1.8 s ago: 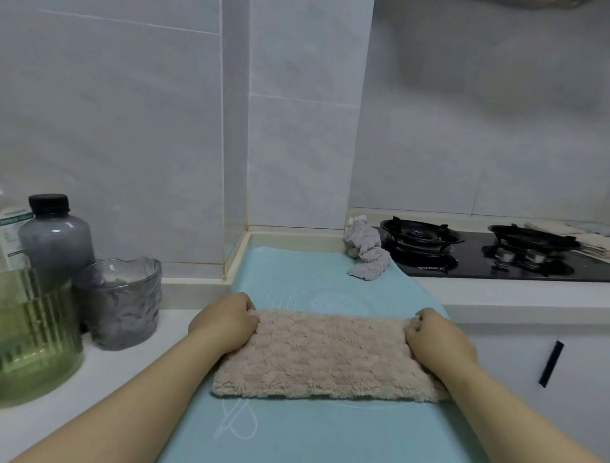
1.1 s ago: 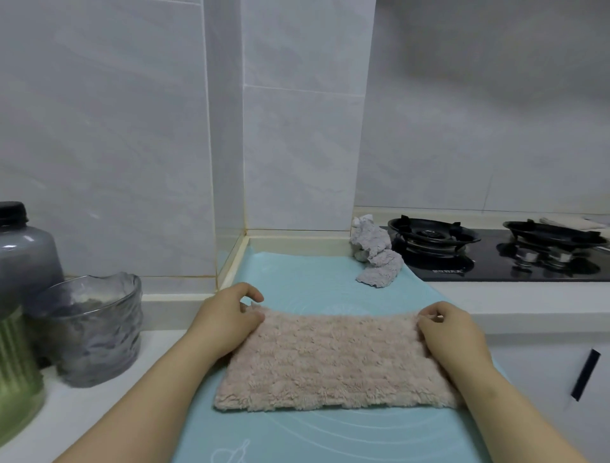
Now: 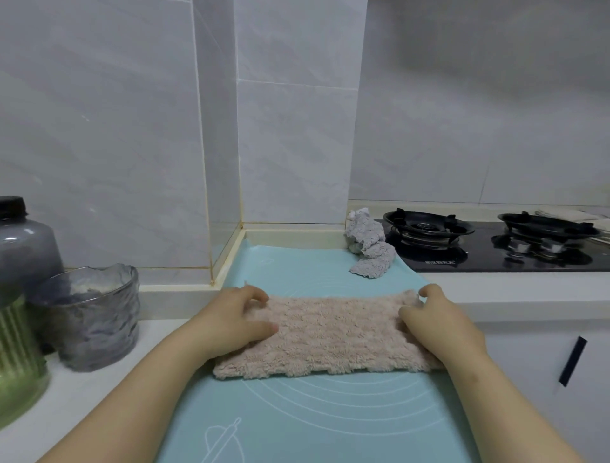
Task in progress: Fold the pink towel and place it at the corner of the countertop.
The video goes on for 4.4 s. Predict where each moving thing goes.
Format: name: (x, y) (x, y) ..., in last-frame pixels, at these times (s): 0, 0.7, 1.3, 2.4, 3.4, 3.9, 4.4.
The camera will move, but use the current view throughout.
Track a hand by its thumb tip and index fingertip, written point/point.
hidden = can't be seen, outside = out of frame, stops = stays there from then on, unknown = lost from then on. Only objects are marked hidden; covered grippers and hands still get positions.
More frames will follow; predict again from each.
pink towel: (332, 335) (330, 327) (312, 328) (285, 324) (278, 326) (278, 321) (397, 307)
left hand: (279, 321)/(272, 298) (309, 329)/(304, 297) (268, 272)/(275, 274) (271, 290)/(271, 264) (260, 308)/(268, 292) (272, 332)/(260, 311) (380, 278)/(373, 256)
right hand: (407, 308)/(415, 293) (403, 317)/(417, 304) (374, 266)/(390, 254) (291, 287)/(289, 266) (295, 310)/(302, 292) (294, 321)/(304, 299) (418, 318)/(418, 321)

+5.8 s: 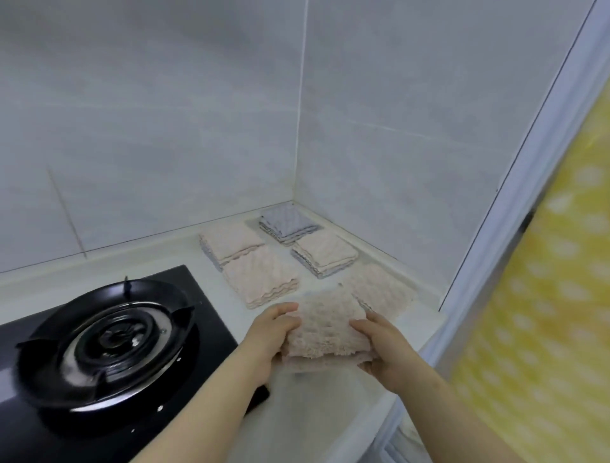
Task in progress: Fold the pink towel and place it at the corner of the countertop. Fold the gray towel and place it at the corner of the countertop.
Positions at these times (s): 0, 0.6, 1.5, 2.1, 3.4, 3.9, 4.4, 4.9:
pink towel: (324, 327) (383, 281) (382, 283) hidden hidden hidden hidden hidden
left hand: (296, 318)/(301, 306) (371, 289)/(365, 274) (372, 292)/(355, 284) outside unknown
right hand: (348, 323)/(344, 315) (401, 275)/(391, 261) (399, 282)/(385, 273) (167, 451)/outside unknown

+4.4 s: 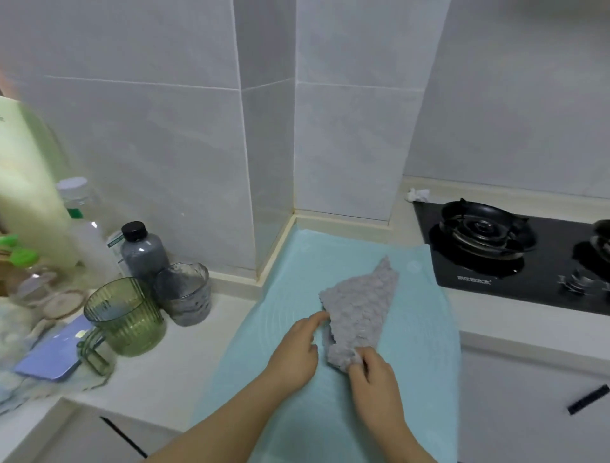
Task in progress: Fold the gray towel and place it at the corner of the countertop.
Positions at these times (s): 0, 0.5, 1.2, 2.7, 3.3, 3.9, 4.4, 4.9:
gray towel: (359, 311) (347, 357) (338, 353) (330, 332) (319, 336) (319, 347) (316, 332) (318, 331)
left hand: (309, 342)/(330, 311) (327, 338)/(340, 341) (311, 320)/(316, 330) (327, 314)/(330, 287) (313, 293)/(312, 269) (308, 293)/(310, 275) (310, 281)/(303, 266) (282, 299)/(287, 289)
right hand: (351, 361)/(349, 375) (339, 361)/(346, 361) (339, 346)/(350, 338) (344, 318)/(364, 278) (340, 316)/(333, 296) (343, 309)/(334, 306) (377, 307)/(394, 284) (386, 322)/(386, 309)

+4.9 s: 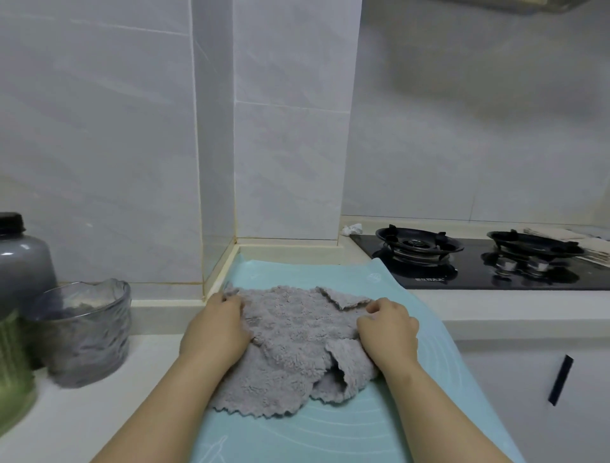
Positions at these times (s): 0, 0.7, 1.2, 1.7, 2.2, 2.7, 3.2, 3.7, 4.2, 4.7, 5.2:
gray towel: (295, 346) (296, 348) (310, 366) (321, 418) (316, 390) (315, 370) (320, 384) (300, 348) (309, 343) (324, 344) (325, 339)
left hand: (239, 320)/(244, 308) (248, 395)/(258, 366) (238, 399)/(230, 419) outside/(244, 451) (256, 373)/(260, 373) (252, 365)/(253, 368) (249, 374)/(242, 397) (211, 301)/(227, 298) (234, 313)/(241, 305) (245, 301)/(259, 294) (246, 298)/(247, 301)
right hand: (372, 320)/(366, 308) (379, 457)/(357, 418) (442, 402)/(417, 403) (461, 453)/(461, 459) (389, 382)/(376, 375) (365, 325)/(380, 286) (363, 424)/(404, 419) (379, 322)/(383, 330) (358, 312)/(368, 299) (388, 314)/(401, 320) (404, 287)/(395, 288)

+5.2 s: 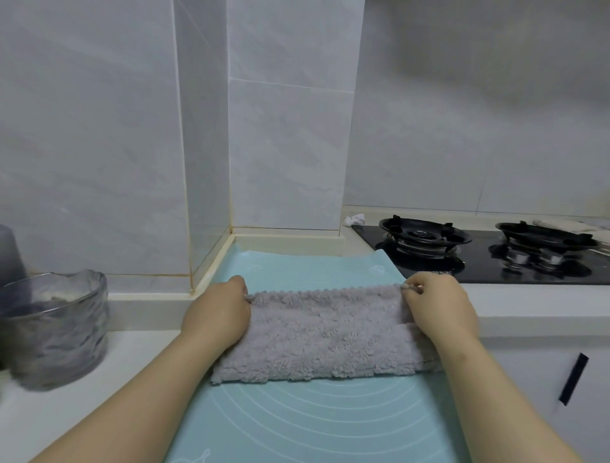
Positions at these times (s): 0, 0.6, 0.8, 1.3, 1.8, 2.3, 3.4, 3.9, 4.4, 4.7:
gray towel: (324, 336) (321, 336) (319, 330) (321, 316) (321, 329) (320, 325) (317, 319) (289, 318) (288, 321) (284, 319)
left hand: (239, 291)/(241, 294) (258, 286)/(250, 293) (250, 269)/(245, 266) (249, 257)/(236, 265) (273, 315)/(270, 268) (264, 312)/(254, 287) (276, 252)/(263, 255) (271, 294)/(275, 272) (285, 303)/(278, 280) (273, 316)/(268, 293)
right hand: (410, 281)/(401, 282) (384, 299)/(392, 299) (397, 294)/(403, 291) (403, 263)/(408, 262) (387, 286)/(392, 272) (393, 305)/(402, 284) (339, 262)/(343, 237) (326, 279)/(319, 279) (295, 302)/(293, 278) (296, 319)/(298, 300)

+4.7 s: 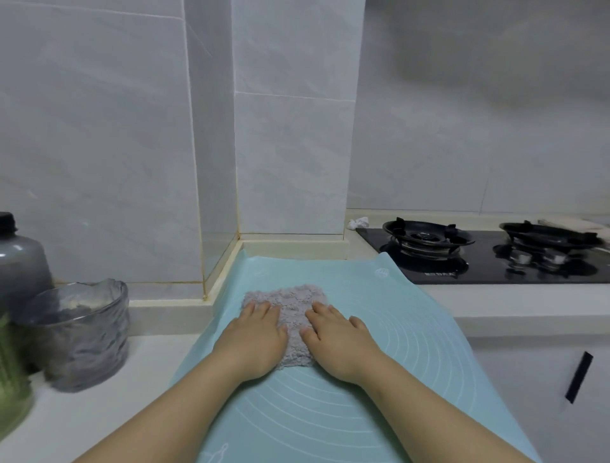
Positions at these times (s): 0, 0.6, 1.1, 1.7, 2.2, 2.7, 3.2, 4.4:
gray towel: (292, 323) (291, 320) (294, 305) (310, 327) outside outside outside outside
left hand: (282, 320)/(276, 297) (285, 321)/(264, 303) (283, 324)/(259, 284) (283, 328)/(295, 313) outside outside outside outside
right hand: (303, 323)/(305, 304) (307, 321)/(320, 332) (314, 307)/(326, 273) (335, 333)/(330, 315) outside outside outside outside

